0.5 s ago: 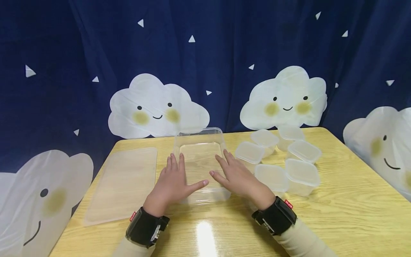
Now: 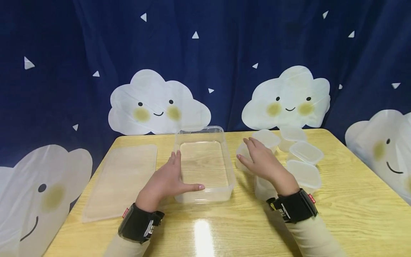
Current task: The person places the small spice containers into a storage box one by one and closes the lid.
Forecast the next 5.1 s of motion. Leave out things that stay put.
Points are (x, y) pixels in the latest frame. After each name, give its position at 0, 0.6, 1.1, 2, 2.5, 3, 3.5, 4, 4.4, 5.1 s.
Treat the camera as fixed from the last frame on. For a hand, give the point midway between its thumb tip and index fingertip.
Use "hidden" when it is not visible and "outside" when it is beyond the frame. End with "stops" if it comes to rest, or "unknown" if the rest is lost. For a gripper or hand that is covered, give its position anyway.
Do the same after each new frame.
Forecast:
small translucent lidded container: (265, 188) (270, 182) (266, 181) (262, 183) (259, 174) (251, 157) (241, 155) (228, 158) (219, 165) (219, 172)
right hand: (242, 147) (255, 168) (254, 176) (254, 178) (254, 168) (248, 155) (238, 154) (225, 156) (218, 161) (217, 168)

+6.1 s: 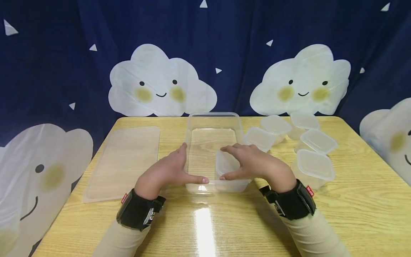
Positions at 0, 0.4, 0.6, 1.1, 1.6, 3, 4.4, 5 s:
small translucent lidded container: (258, 140) (258, 140) (258, 140) (258, 140) (258, 140) (260, 145) (263, 147) (264, 141)
right hand: (223, 163) (221, 167) (220, 166) (219, 164) (226, 159) (262, 141) (261, 142) (264, 135)

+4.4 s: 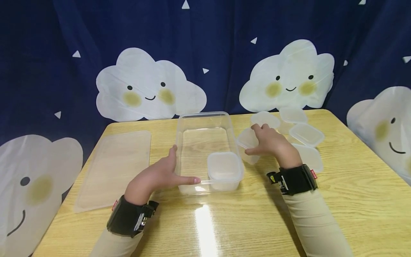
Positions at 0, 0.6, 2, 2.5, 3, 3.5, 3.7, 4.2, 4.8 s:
small translucent lidded container: (250, 144) (251, 138) (233, 123) (209, 134) (194, 150) (191, 162) (190, 165) (188, 171) (189, 172)
right hand: (250, 139) (252, 132) (236, 120) (211, 132) (196, 147) (191, 159) (189, 163) (189, 168) (191, 169)

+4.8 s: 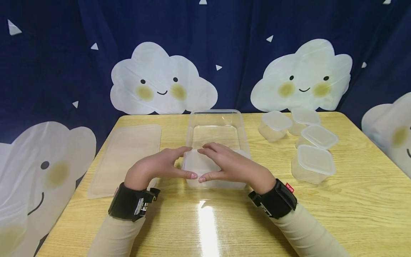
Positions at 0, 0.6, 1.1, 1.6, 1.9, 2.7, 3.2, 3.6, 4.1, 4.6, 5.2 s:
small translucent lidded container: (313, 164) (313, 164) (313, 164) (313, 164) (313, 164) (292, 155) (287, 152) (284, 151) (279, 143) (275, 131) (267, 123)
right hand: (201, 165) (201, 165) (216, 150) (280, 126) (307, 140) (284, 142) (283, 143) (280, 144) (277, 136) (274, 127) (264, 122)

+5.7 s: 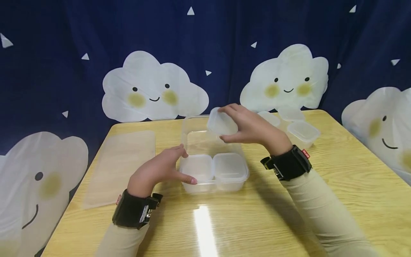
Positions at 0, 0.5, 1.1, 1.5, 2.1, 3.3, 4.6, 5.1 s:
small translucent lidded container: (222, 126) (200, 137) (196, 141) stops
right hand: (222, 125) (202, 133) (198, 139) (197, 140) (201, 138) (202, 140) (302, 128) (303, 131)

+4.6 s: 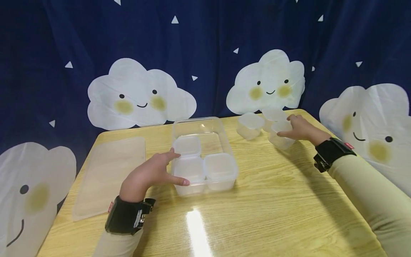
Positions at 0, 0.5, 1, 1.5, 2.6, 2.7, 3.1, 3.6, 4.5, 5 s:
small translucent lidded container: (283, 134) (282, 134) (280, 133) (275, 124) (237, 116) (231, 117) (214, 123) (209, 133) (210, 140) (210, 141)
right hand: (284, 127) (285, 129) (283, 126) (278, 118) (239, 113) (235, 114) (218, 121) (212, 132) (212, 141) (211, 142)

